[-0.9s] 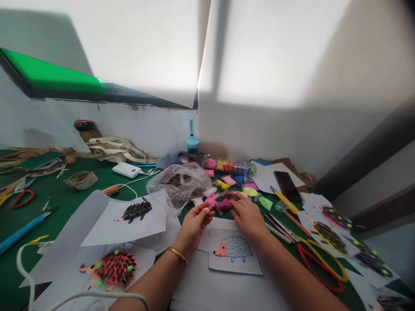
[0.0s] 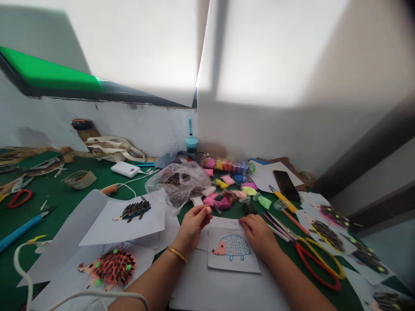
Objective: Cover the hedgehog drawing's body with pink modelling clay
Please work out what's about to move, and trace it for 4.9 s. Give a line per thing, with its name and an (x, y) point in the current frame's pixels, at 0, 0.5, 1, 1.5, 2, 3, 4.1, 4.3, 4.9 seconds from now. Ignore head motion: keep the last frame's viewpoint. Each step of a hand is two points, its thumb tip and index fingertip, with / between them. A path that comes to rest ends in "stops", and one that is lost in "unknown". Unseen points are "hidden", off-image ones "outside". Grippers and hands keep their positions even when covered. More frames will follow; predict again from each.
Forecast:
small peach clay ball: (208, 209) (207, 208) (204, 207) (210, 210) (216, 213) stops
left hand: (210, 208)/(209, 206) (210, 209)/(207, 205) (207, 207)/(203, 202) (214, 218)/(216, 211) (206, 223)/(213, 215) (204, 228)/(212, 217) (211, 219)/(213, 221) stops
right hand: (244, 222)/(239, 223) (245, 222)/(239, 223) (243, 228)/(242, 230) (244, 228)/(244, 231) (244, 230)/(244, 232) (245, 224)/(245, 228) (249, 210)/(255, 205) (249, 209)/(252, 207) (247, 212)/(242, 207)

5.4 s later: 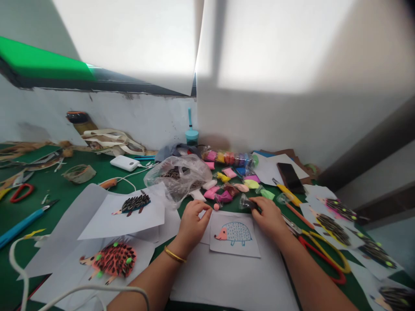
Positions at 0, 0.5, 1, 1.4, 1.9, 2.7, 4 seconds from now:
black clay packet: (250, 204) (244, 200) (225, 227) (244, 205) (247, 203) stops
pale yellow clay packet: (251, 184) (251, 184) (251, 184) (251, 184) (250, 183) (226, 227) (230, 231)
left hand: (210, 209)/(211, 212) (213, 211)/(214, 211) (222, 220)/(224, 220) (217, 212)/(218, 205) (208, 207)/(214, 205) (224, 221)/(224, 223) (225, 221)/(222, 227)
right hand: (253, 208)/(248, 200) (243, 205)/(241, 197) (219, 231)/(217, 207) (240, 213)/(240, 198) (250, 186)/(252, 179) (223, 231)/(216, 222) (224, 238)/(222, 231)

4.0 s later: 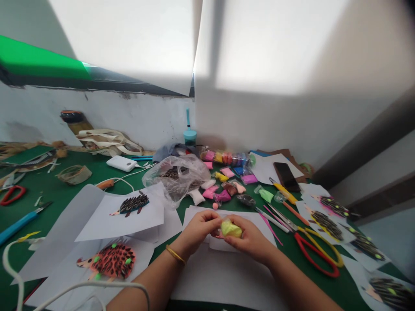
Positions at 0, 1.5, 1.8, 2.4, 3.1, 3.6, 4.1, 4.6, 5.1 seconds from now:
pale yellow clay packet: (230, 229) (226, 224) (227, 228) (249, 192) stops
pink clay packet: (210, 192) (210, 192) (210, 192) (210, 192) (212, 185) (224, 211) (228, 218) (229, 222) (228, 222)
left hand: (224, 220)/(221, 226) (222, 217)/(216, 221) (227, 223)/(220, 224) (213, 206)/(213, 211) (206, 201)/(206, 206) (222, 214)/(221, 212) (222, 213)/(220, 215) (225, 217)/(222, 222) (223, 214)/(223, 222)
right hand: (224, 236)/(222, 229) (226, 231)/(222, 219) (226, 235)/(221, 225) (248, 192)/(246, 185) (211, 185)/(212, 185) (232, 216)/(228, 203) (231, 220)/(231, 213) (228, 226)/(222, 219) (226, 228)/(220, 219)

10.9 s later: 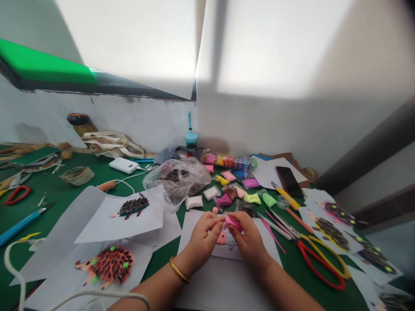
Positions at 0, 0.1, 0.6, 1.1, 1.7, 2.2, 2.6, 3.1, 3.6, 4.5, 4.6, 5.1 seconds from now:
left hand: (223, 223)/(231, 220) (222, 223)/(230, 218) (225, 228)/(231, 220) (226, 232)/(232, 223) (228, 235)/(231, 221) (225, 231)/(226, 229) (221, 228)/(224, 229) (227, 234)/(221, 227) (223, 225)/(219, 226) (219, 224)/(224, 221) (218, 224)/(223, 222) (218, 221)/(221, 222)
right hand: (231, 226)/(228, 216) (231, 226)/(228, 215) (232, 227)/(228, 217) (232, 226)/(228, 216) (233, 225)/(230, 215) (233, 223)/(226, 220) (227, 235)/(224, 215) (230, 232)/(224, 216) (228, 231)/(220, 227) (226, 233)/(224, 215) (228, 233)/(224, 215) (228, 232)/(220, 222)

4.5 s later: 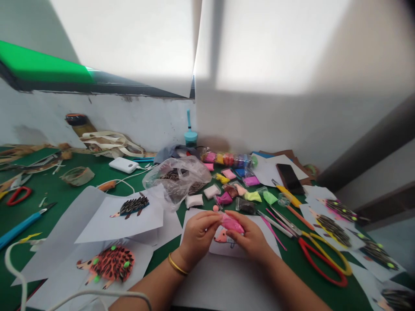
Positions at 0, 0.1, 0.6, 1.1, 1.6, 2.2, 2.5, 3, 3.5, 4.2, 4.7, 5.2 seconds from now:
left hand: (219, 223)/(225, 220) (219, 222)/(224, 220) (218, 219)/(221, 220) (222, 219)/(221, 218) (217, 215)/(217, 220) (224, 226)/(225, 223) (225, 225)/(224, 228) (218, 218)/(215, 223) (220, 220)/(221, 222) (226, 227)/(225, 231) (215, 215)/(215, 219) (215, 214)/(215, 221)
right hand: (227, 232)/(224, 213) (228, 231)/(225, 213) (228, 230)/(221, 220) (233, 226)/(231, 208) (230, 228)/(225, 216) (226, 231)/(226, 219) (226, 230)/(224, 226) (232, 224)/(227, 218) (230, 229)/(228, 213) (231, 225)/(227, 223) (231, 228)/(228, 212) (235, 221)/(230, 215)

